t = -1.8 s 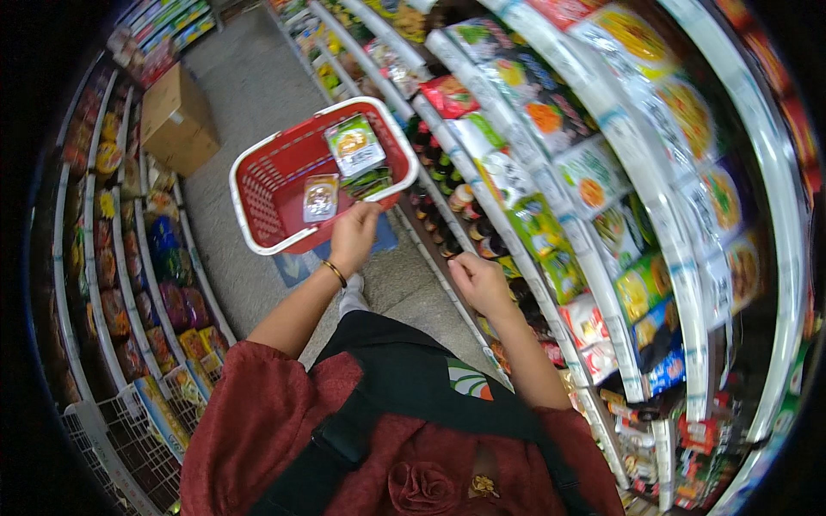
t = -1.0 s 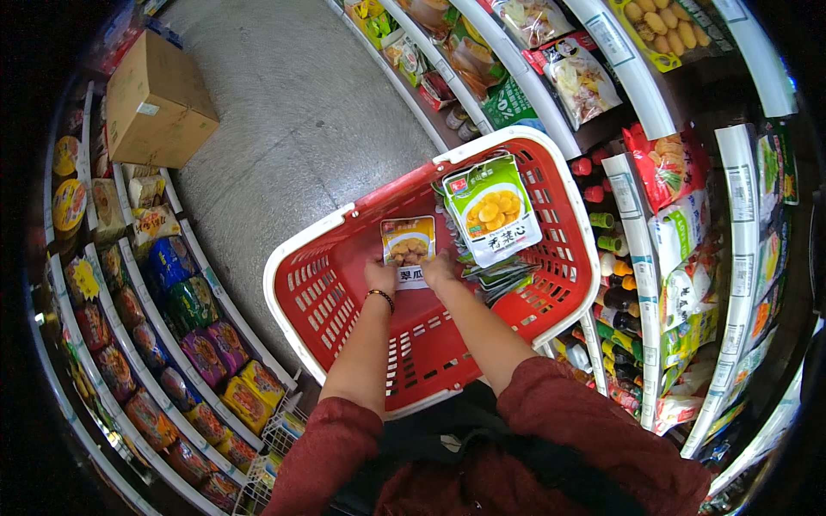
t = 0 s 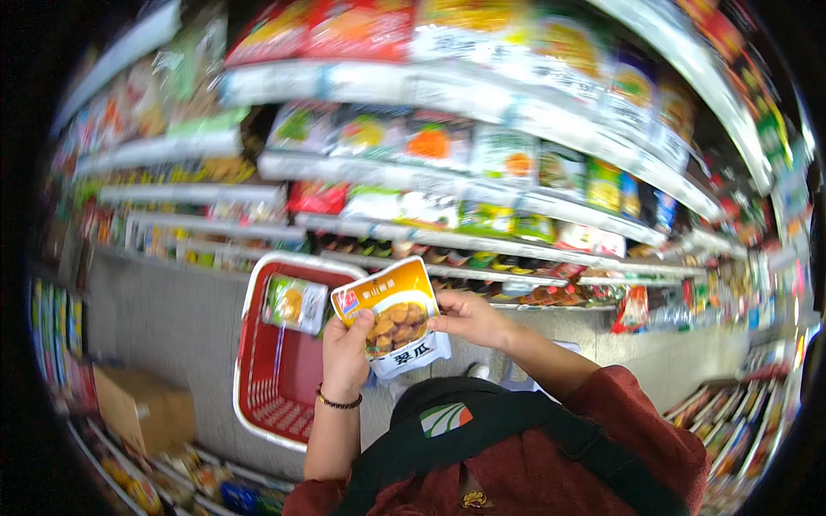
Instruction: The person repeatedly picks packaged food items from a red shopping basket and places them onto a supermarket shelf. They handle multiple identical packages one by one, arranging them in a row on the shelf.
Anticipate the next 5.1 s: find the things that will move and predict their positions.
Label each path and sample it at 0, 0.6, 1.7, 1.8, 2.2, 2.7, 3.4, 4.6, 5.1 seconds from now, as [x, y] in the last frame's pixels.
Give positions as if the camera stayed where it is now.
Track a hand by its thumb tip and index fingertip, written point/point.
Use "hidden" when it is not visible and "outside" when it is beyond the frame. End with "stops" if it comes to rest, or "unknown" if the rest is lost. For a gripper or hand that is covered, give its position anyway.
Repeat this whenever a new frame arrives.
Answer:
orange and white pickle pouch: [392, 319] [684, 243] [674, 122] [677, 121] [679, 123] [669, 119] [674, 125] hidden hidden
left hand: [370, 313]/[376, 299] [666, 207]/[657, 191] [649, 136]/[663, 128] [650, 137]/[665, 130] [652, 150]/[667, 142] [638, 174]/[665, 125] [643, 167]/[678, 127] [298, 323]/[298, 324] [297, 320]/[296, 323]
right hand: [427, 323]/[417, 314] [660, 256]/[652, 256] [665, 141]/[664, 130] [664, 141]/[665, 130] [671, 142]/[672, 127] [666, 110]/[656, 101] [673, 126]/[675, 112] [312, 293]/[310, 279] [309, 304]/[310, 298]

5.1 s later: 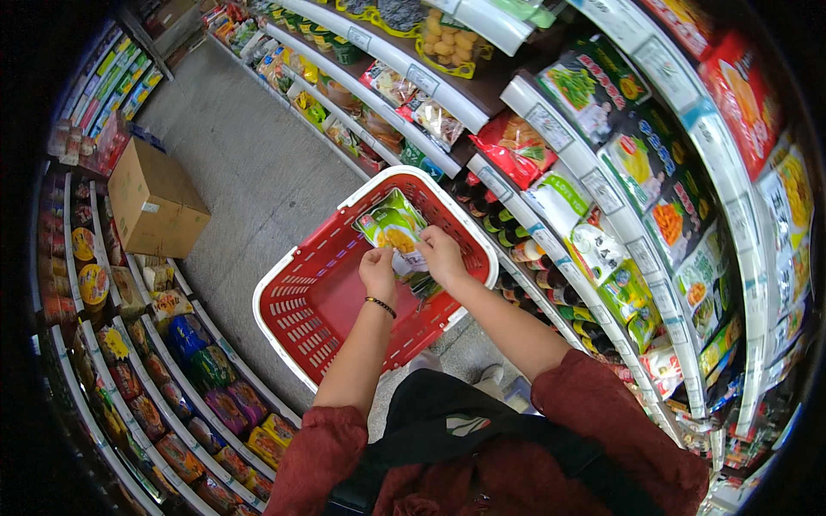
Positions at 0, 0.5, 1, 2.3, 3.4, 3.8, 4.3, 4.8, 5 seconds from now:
green and white pickle pouch: [395, 235] [647, 408] [753, 458] [776, 374] [774, 364] [783, 377] hidden hidden hidden
left hand: [391, 248]/[387, 249] [599, 405]/[606, 390] [738, 433]/[755, 407] [768, 360]/[770, 346] [775, 358]/[772, 351] [739, 445]/[746, 439] [481, 334]/[481, 330] [388, 259]/[379, 255] [391, 251]/[384, 250]
right hand: [419, 245]/[424, 240] [633, 405]/[640, 389] [739, 437]/[747, 419] [781, 346]/[784, 333] [781, 333]/[785, 320] [761, 403]/[768, 391] [570, 370]/[566, 364] [424, 239]/[429, 229] [419, 231]/[426, 221]

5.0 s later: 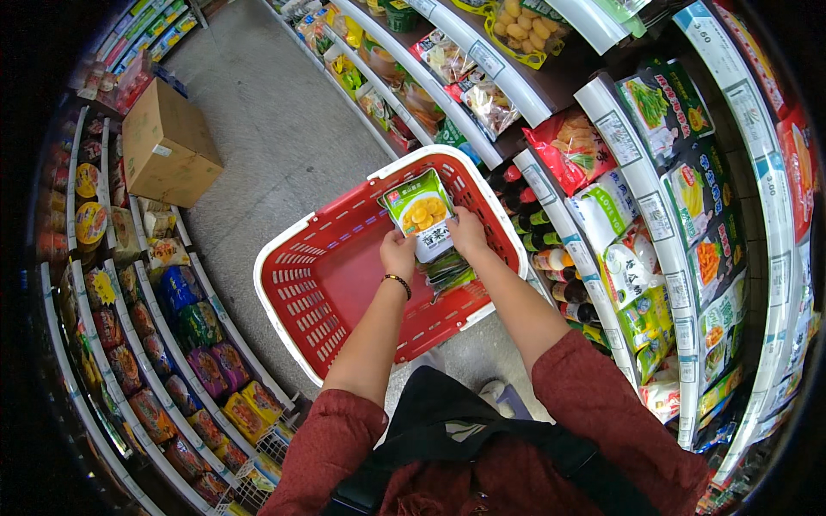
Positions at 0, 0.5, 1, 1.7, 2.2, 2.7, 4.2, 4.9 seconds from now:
green and white pickle pouch: [422, 215] [440, 244] [686, 477] [717, 496] [763, 434] [757, 423] hidden hidden
left hand: [412, 237]/[405, 234] [427, 269]/[419, 256] [651, 486]/[662, 471] [707, 496]/[725, 478] unknown
right hand: [446, 221]/[455, 211] [462, 264]/[466, 252] [666, 481]/[673, 465] [717, 490]/[712, 490] [775, 424]/[779, 417] [775, 413]/[784, 406] [511, 307]/[507, 307] [447, 223]/[459, 213]

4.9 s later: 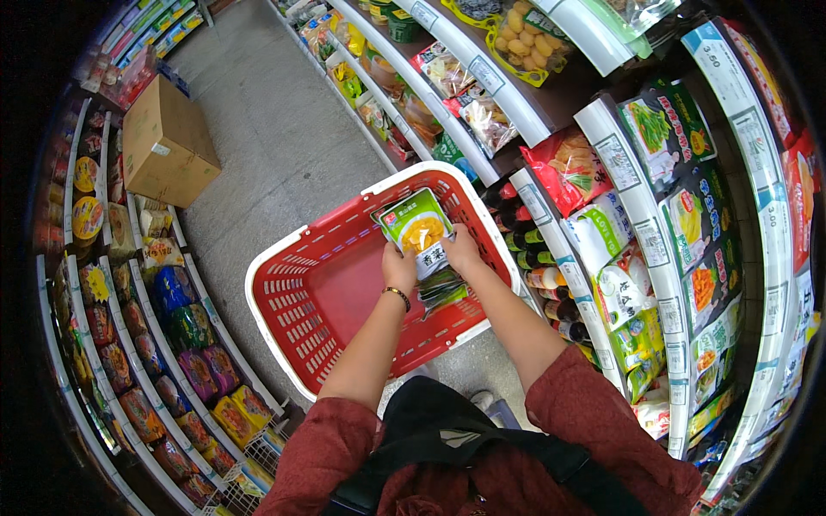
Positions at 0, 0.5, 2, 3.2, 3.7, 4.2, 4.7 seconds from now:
green and white pickle pouch: [419, 232] [481, 301] [757, 423] [760, 419] [762, 420] hidden hidden
left hand: [411, 249]/[403, 247] [452, 314]/[451, 306] [771, 411]/[769, 410] [737, 460]/[754, 431] [739, 454]/[760, 422] outside [443, 339]/[443, 333]
right hand: [441, 239]/[454, 229] [505, 327]/[506, 306] [767, 434]/[767, 425] [768, 415]/[779, 410] unknown

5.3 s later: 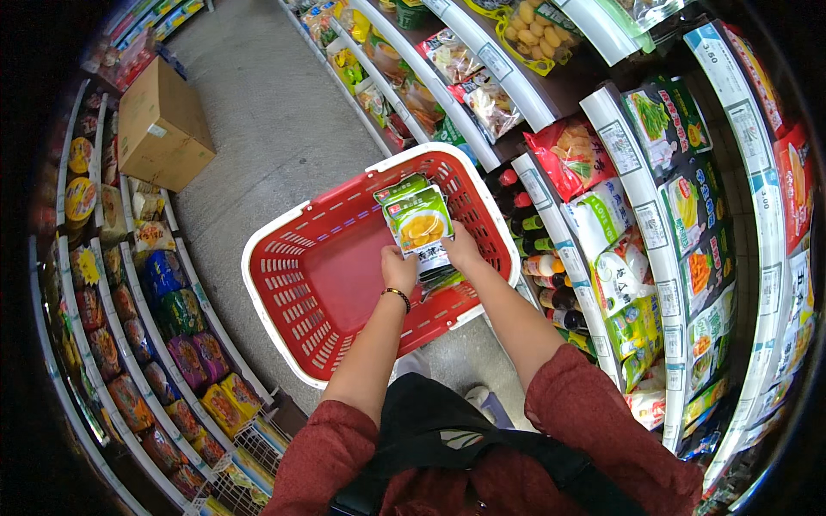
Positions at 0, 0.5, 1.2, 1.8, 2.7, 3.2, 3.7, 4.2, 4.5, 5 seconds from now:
green and white pickle pouch: [421, 230] [473, 266] [717, 495] [753, 436] [754, 414] [758, 413] hidden hidden hidden hidden
green and white pickle pouch: [400, 192] [400, 192] [400, 192] [400, 192] [400, 192] [400, 192] [400, 192] [400, 192] [414, 219] [413, 215]
left hand: [412, 253]/[401, 250] [451, 297]/[443, 277] [686, 501]/[713, 483] [761, 424]/[766, 416] [738, 434]/[758, 411] [737, 436]/[755, 413] [663, 494]/[675, 488] [402, 289]/[402, 286] [388, 241]/[387, 239] [393, 218]/[396, 217]
right hand: [442, 237]/[448, 226] [502, 287]/[503, 279] [689, 498]/[706, 486] [759, 438]/[760, 437] [764, 403]/[775, 393] [766, 408]/[779, 401] [672, 483]/[679, 477] [507, 312]/[506, 313] [445, 234]/[451, 225] [429, 206]/[439, 204]

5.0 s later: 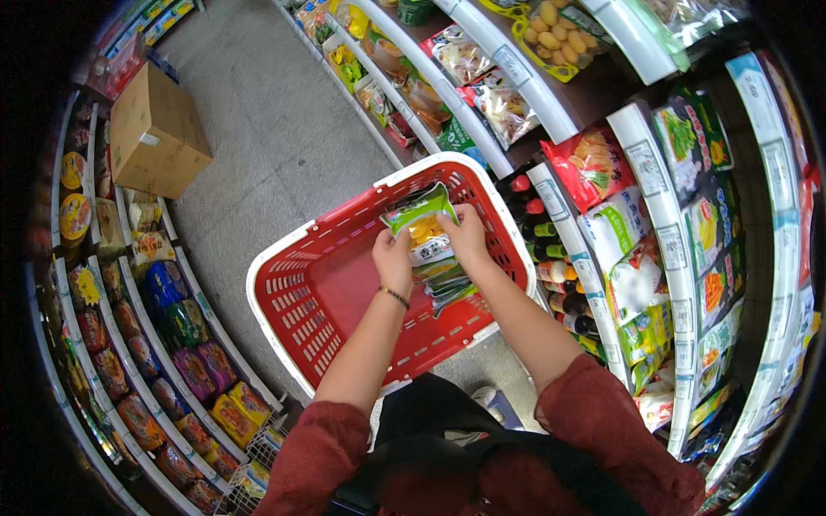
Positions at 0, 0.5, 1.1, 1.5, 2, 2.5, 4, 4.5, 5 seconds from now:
green and white pickle pouch: [425, 226] [643, 458] [702, 505] [733, 466] [749, 422] [750, 419] hidden hidden hidden
green and white pickle pouch: hidden hidden hidden hidden hidden hidden [463, 301] [452, 287] [602, 419]
left hand: [404, 230]/[407, 229] [619, 421]/[622, 419] [729, 478]/[726, 473] unknown
right hand: [441, 216]/[452, 214] [673, 401]/[651, 392] [708, 497]/[720, 485] [741, 466]/[747, 455] [770, 414]/[781, 406] [774, 404]/[784, 401] [491, 291]/[490, 292] [471, 279]/[470, 277] [590, 405]/[582, 389]

